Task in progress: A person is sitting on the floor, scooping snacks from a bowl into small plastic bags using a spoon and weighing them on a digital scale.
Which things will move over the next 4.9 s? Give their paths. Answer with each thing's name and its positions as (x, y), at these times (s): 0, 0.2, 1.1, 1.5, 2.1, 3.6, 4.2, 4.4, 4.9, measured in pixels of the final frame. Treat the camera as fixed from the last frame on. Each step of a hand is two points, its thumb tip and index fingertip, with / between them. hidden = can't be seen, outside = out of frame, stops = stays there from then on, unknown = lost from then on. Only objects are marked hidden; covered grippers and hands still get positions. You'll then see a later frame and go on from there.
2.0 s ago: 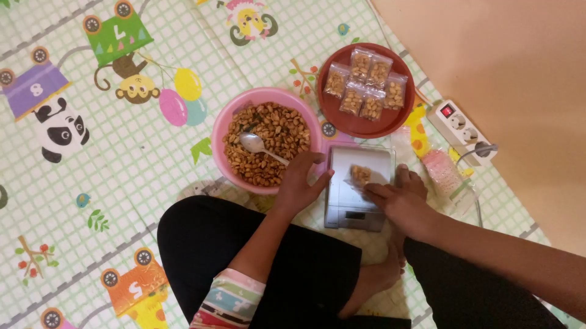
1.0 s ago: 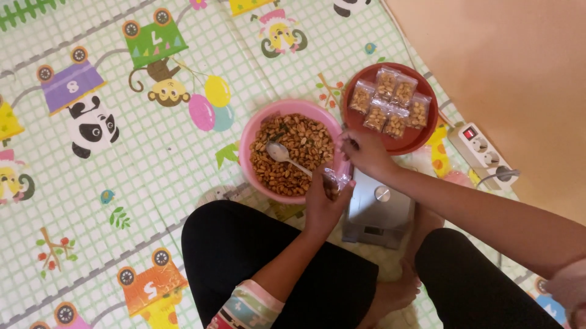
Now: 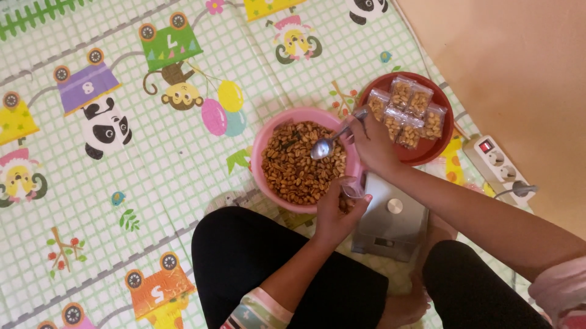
metal spoon: (337, 136) (331, 136) (332, 141) (360, 124) (366, 144) (328, 165) stops
small clear bag of peanuts: (350, 193) (350, 193) (350, 190) (334, 183) (332, 180) (394, 201) stops
left hand: (371, 197)/(355, 180) (370, 197)/(355, 181) (370, 194)/(353, 177) (351, 183)/(337, 174) (344, 178)/(331, 178) (362, 194)/(359, 176) (357, 192)/(358, 173) stops
right hand: (351, 116)/(349, 122) (345, 120)/(341, 117) (353, 124)/(348, 126) (394, 101)/(387, 105) (382, 127)/(374, 129) (397, 207)/(394, 204) (416, 220)/(430, 197) (420, 204)/(426, 199) (423, 253)/(429, 253)

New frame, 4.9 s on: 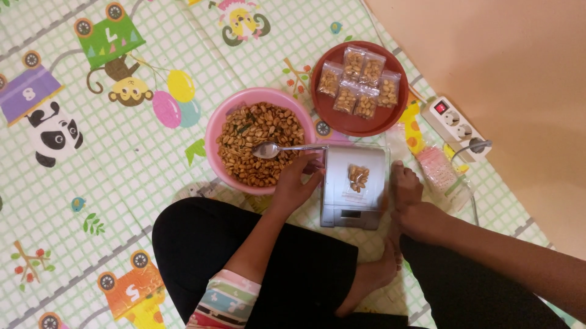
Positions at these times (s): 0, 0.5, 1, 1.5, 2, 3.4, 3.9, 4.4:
small clear bag of peanuts: (357, 180) (357, 180) (357, 180) (361, 175) (356, 174) (301, 152) (296, 150) (294, 151)
left hand: (322, 173)/(320, 156) (322, 173)/(322, 156) (321, 172)/(323, 155) (326, 173)/(325, 157) (326, 175)/(325, 159) (304, 161)/(298, 147) (300, 153)/(286, 140) (298, 153)/(284, 137)
right hand: (399, 224)/(405, 224) (395, 218)/(399, 218) (361, 210)/(370, 199) (353, 200)/(348, 192) (363, 189)/(359, 181) (309, 154)/(309, 154) (298, 146)/(297, 144) (287, 151)/(288, 146)

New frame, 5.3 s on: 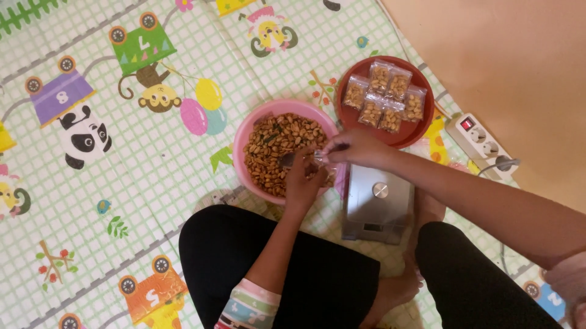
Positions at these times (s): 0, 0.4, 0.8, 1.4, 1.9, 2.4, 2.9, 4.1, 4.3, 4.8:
small clear bag of peanuts: (324, 166) (374, 195) (378, 191) (381, 191) (381, 191) (381, 191) (381, 191) (383, 187) (381, 187) (369, 211)
left hand: (327, 170)/(316, 147) (337, 175)/(330, 154) (329, 168)/(324, 152) (328, 166)/(325, 151) (324, 166)/(323, 153) (323, 167)/(325, 156) (325, 168)/(328, 158) (329, 170)/(331, 160) (331, 172)/(332, 160) (365, 215)/(369, 214)
right hand: (328, 162)/(326, 155) (386, 191)/(381, 188) (386, 217)/(380, 208) (402, 228)/(421, 178) (399, 247)/(419, 186) (393, 234)/(421, 186) (404, 255)/(388, 240) (377, 217)/(383, 215) (380, 214)/(380, 213) (375, 197)/(373, 192)

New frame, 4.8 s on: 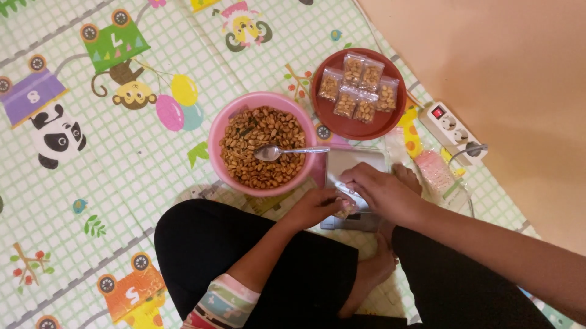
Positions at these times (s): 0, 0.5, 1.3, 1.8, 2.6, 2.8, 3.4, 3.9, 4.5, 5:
small clear bag of peanuts: (346, 201) (338, 199) (341, 200) (345, 199) (347, 202) (348, 203) (348, 204) (340, 190) (340, 178) (343, 177)
left hand: (344, 206)/(348, 205) (337, 194)/(337, 203) (343, 195)/(345, 196) (343, 195)/(347, 193) (342, 200)/(346, 198) (343, 198)/(347, 202) (346, 200)/(343, 209) (336, 188)/(341, 189) (346, 194)/(339, 173) (346, 196)/(336, 170)
right hand: (350, 187)/(349, 182) (345, 198)/(346, 189) (350, 188)/(350, 187) (344, 188)/(343, 184) (338, 192)/(335, 185) (340, 191)/(336, 187) (338, 192)/(334, 190) (363, 173)/(357, 144) (346, 192)/(348, 182) (345, 196)/(345, 182)

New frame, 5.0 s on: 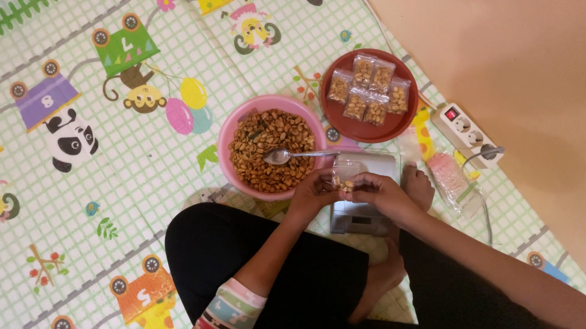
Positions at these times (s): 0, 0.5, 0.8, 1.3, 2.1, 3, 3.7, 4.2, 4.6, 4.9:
small clear bag of peanuts: (345, 179) (344, 180) (346, 178) (346, 183) (346, 178) (341, 175) (335, 193) (337, 184) stops
left hand: (348, 198)/(338, 172) (346, 196)/(339, 175) (349, 195)/(343, 183) (347, 194)/(341, 179) (346, 190)/(337, 175) (346, 194)/(335, 175) (339, 188)/(334, 179) (333, 180)/(325, 170) (327, 179)/(320, 169) (339, 190)/(331, 172)
right hand: (347, 198)/(348, 184) (350, 188)/(347, 185) (357, 186)/(352, 181) (349, 194)/(346, 183) (348, 190)/(349, 183) (351, 197)/(350, 181) (343, 211)/(340, 198) (349, 192)/(346, 184) (349, 196)/(349, 183) (347, 200)/(347, 183)

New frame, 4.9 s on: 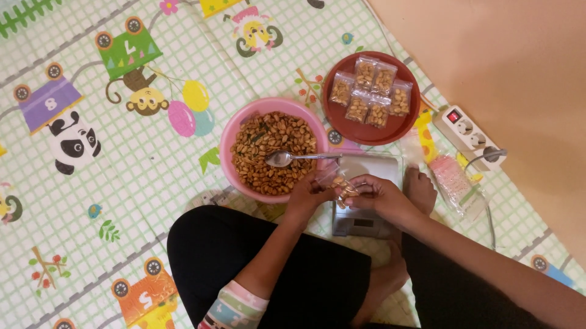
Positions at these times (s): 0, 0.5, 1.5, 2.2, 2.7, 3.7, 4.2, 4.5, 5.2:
small clear bag of peanuts: (341, 185) (343, 183) (403, 95) (399, 97) (401, 94) (398, 98) stops
empty clear zip bag: (411, 147) (411, 147) (411, 147) (411, 147) (411, 147) (415, 149) (380, 157) (338, 194) (328, 176)
left hand: (341, 192)/(333, 174) (341, 193)/(335, 176) (334, 194)/(330, 182) (335, 193)/(334, 183) (334, 191)/(334, 182) (334, 193)/(334, 183) (340, 194)/(342, 187) (334, 190)/(333, 187) (325, 182)/(322, 169)
right hand: (349, 202)/(349, 185) (353, 194)/(354, 180) (407, 103)/(413, 93) (402, 107)/(409, 103) (402, 107)/(408, 97) (417, 153)/(427, 147) (402, 165)/(401, 150) (349, 204)/(350, 186) (351, 180)/(349, 172)

